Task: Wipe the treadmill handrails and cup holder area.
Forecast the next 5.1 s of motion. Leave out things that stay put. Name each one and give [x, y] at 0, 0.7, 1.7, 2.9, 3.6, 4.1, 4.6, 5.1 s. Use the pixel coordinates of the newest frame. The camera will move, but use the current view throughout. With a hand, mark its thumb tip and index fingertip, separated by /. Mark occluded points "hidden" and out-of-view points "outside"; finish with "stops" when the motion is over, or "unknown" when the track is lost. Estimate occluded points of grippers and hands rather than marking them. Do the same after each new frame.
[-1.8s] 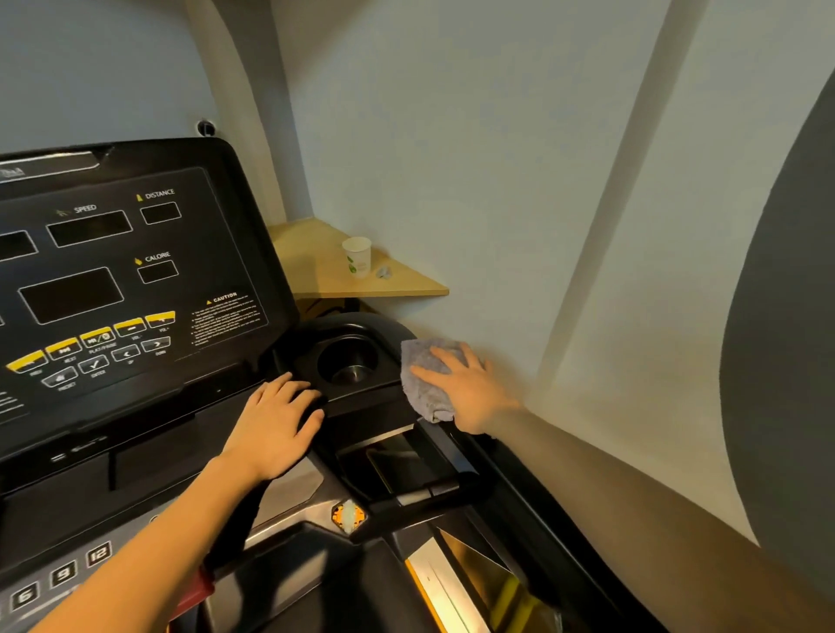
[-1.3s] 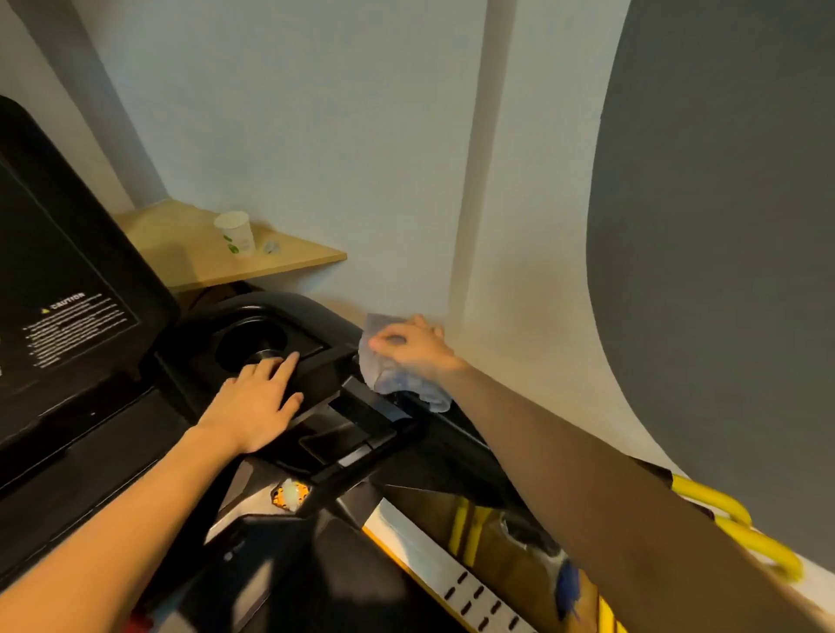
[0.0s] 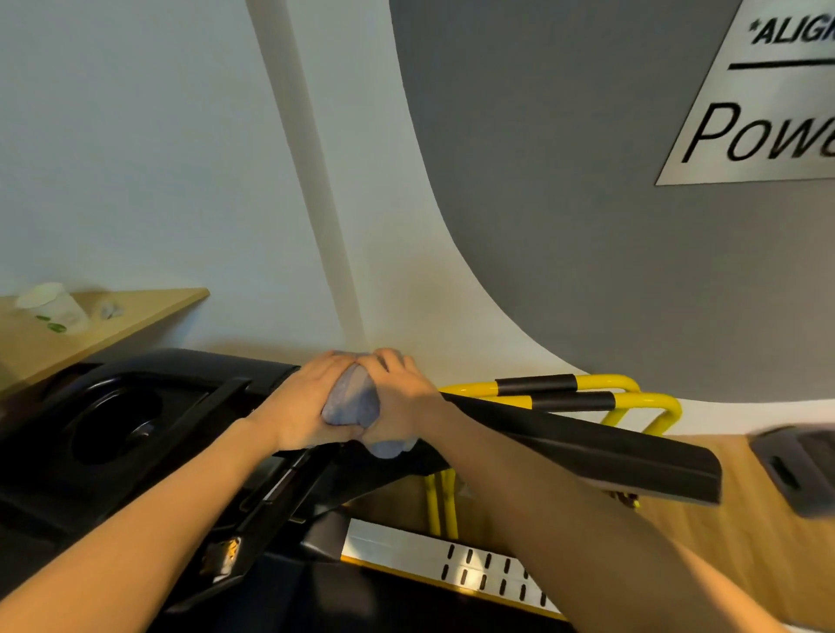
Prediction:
gray cleaning towel: [365, 407] [552, 438] [644, 461] [308, 451] [299, 477] [291, 475] [293, 488] [300, 465]
left hand: [369, 436]/[375, 363] [580, 477]/[559, 409] [665, 498]/[631, 416] [326, 475]/[276, 441] [304, 506]/[257, 498] [296, 511]/[279, 514] [317, 523]/[267, 484] [300, 500]/[254, 480]
right hand: [353, 438]/[365, 368] [567, 482]/[548, 405] [647, 507]/[629, 420] [328, 481]/[252, 440] [326, 493]/[276, 484] [318, 493]/[273, 496] [324, 508]/[269, 469] [329, 481]/[275, 473]

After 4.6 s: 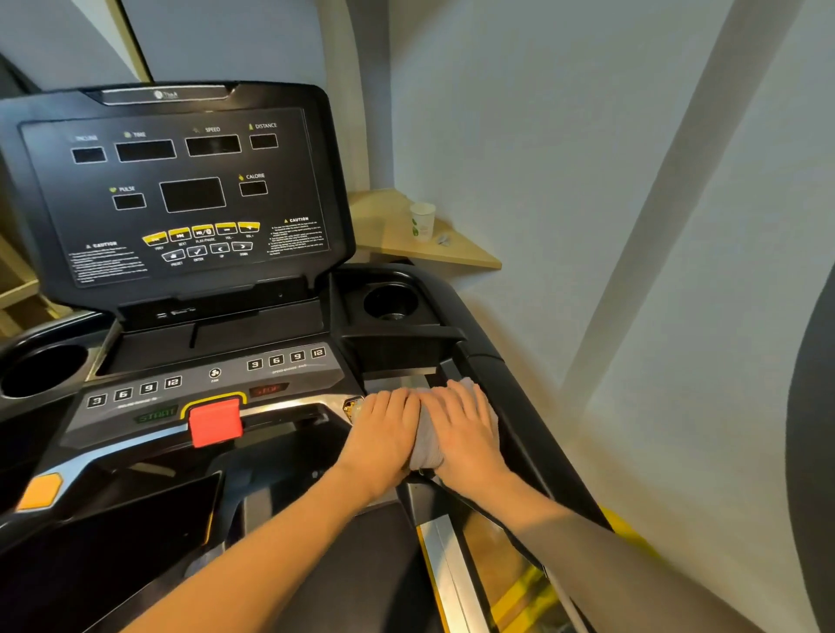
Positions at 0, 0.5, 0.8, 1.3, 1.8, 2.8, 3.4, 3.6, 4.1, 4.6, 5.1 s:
gray cleaning towel: [425, 428] [439, 416] [374, 373] outside outside outside outside outside outside outside outside
left hand: [416, 465]/[415, 407] [418, 435]/[410, 394] [339, 396]/[329, 354] outside outside outside outside outside outside outside outside
right hand: [428, 464]/[424, 401] [444, 447]/[423, 403] [368, 406]/[336, 358] outside outside [32, 592]/outside outside outside outside outside outside

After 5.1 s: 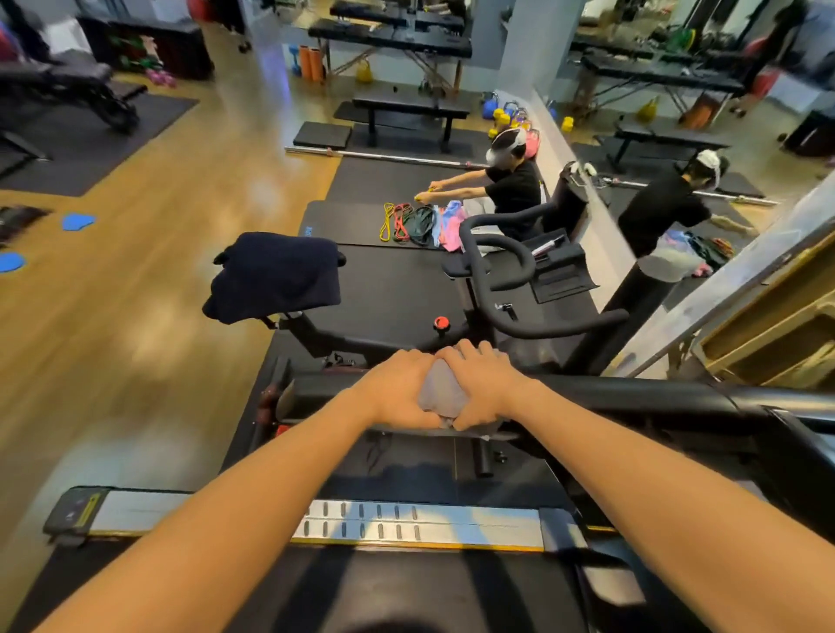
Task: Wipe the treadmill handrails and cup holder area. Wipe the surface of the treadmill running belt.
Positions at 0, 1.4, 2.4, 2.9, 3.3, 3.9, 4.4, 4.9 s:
gray cleaning towel: [444, 393] [637, 404] [697, 400] outside outside outside outside outside
left hand: [450, 419]/[444, 390] [644, 436]/[622, 382] [673, 360]/[660, 358] outside outside outside outside outside
right hand: [451, 429]/[443, 360] [645, 440]/[632, 364] [719, 371]/[734, 366] outside outside outside outside outside

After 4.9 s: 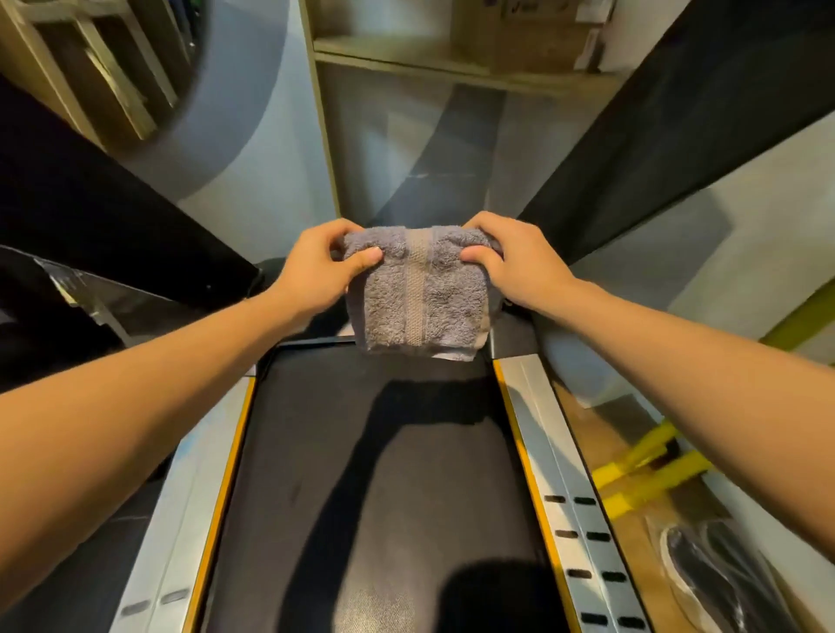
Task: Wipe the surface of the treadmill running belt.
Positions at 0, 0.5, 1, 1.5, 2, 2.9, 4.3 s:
gray cleaning towel: [421, 291] [454, 460] [454, 447] [448, 381] [445, 361] [301, 375] [298, 403]
left hand: [380, 263]/[376, 258] [421, 420]/[414, 415] [448, 486]/[442, 435] [448, 406]/[440, 371] [445, 382]/[436, 350] [289, 397]/[282, 368] [288, 426]/[283, 394]
right hand: [465, 259]/[464, 255] [477, 419]/[475, 411] [446, 478]/[455, 446] [446, 403]/[451, 370] [442, 380]/[447, 351] [283, 400]/[291, 369] [283, 440]/[288, 402]

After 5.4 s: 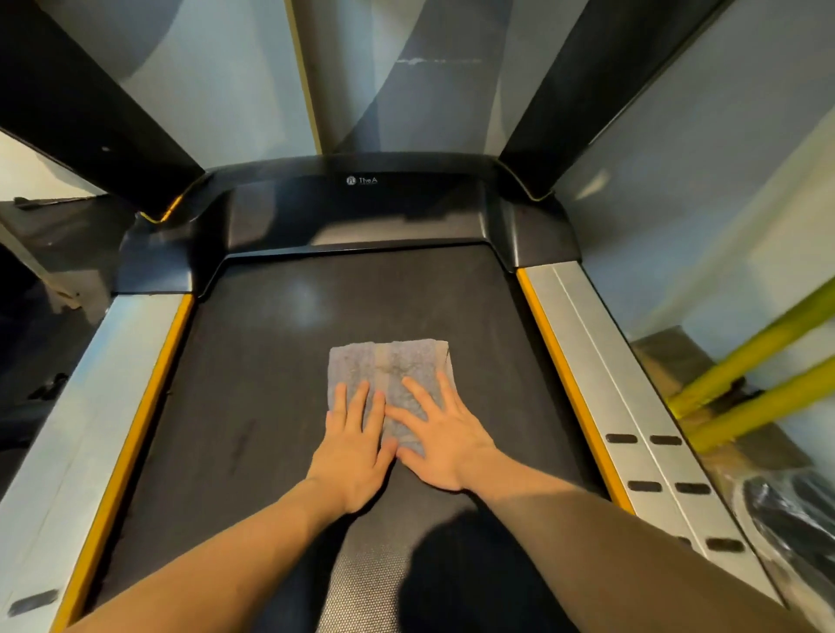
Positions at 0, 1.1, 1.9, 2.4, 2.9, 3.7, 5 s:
gray cleaning towel: [390, 395] [513, 434] [518, 467] [513, 510] [358, 521] [181, 572] [532, 620]
left hand: [402, 433]/[378, 388] [508, 501]/[501, 435] [528, 532]/[505, 483] [498, 575]/[489, 534] [333, 582]/[325, 543] outside/[156, 599] outside/[524, 632]
right hand: [401, 444]/[392, 398] [513, 491]/[512, 450] [517, 519]/[515, 475] [500, 568]/[503, 507] [330, 580]/[336, 512] outside/[163, 589] outside

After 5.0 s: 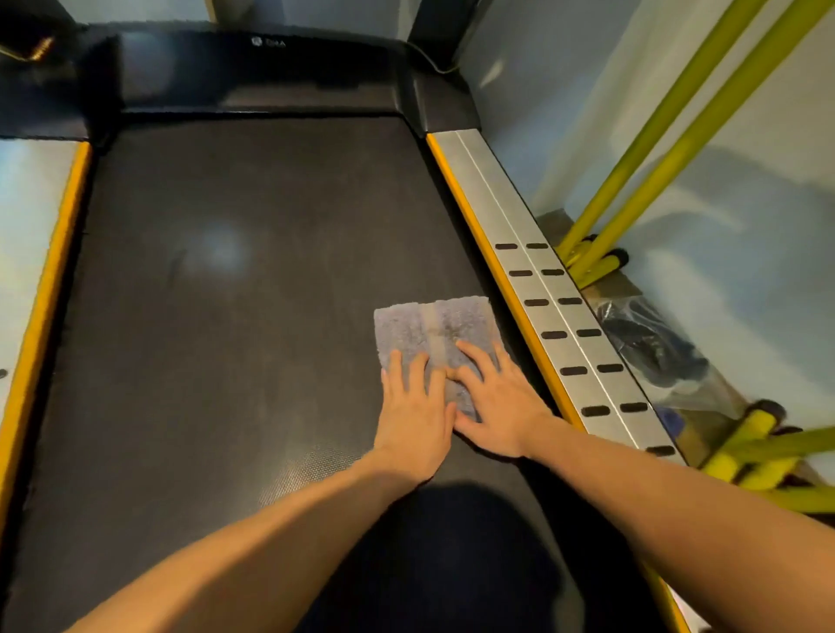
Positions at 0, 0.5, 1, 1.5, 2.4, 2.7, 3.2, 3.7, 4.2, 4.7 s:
gray cleaning towel: [440, 355] [470, 349] [470, 349] [489, 407] [416, 459] [186, 513] [102, 541] outside outside [380, 623]
left hand: [452, 401]/[436, 376] [479, 402]/[467, 363] [473, 399]/[468, 355] [493, 462]/[486, 411] [374, 536]/[371, 496] [144, 607]/[134, 573] outside/[81, 568] outside outside outside
right hand: [451, 408]/[449, 371] [476, 405]/[472, 339] [465, 402]/[461, 343] [498, 467]/[485, 405] [390, 520]/[379, 454] [166, 595]/[146, 517] outside/[90, 558] outside outside outside

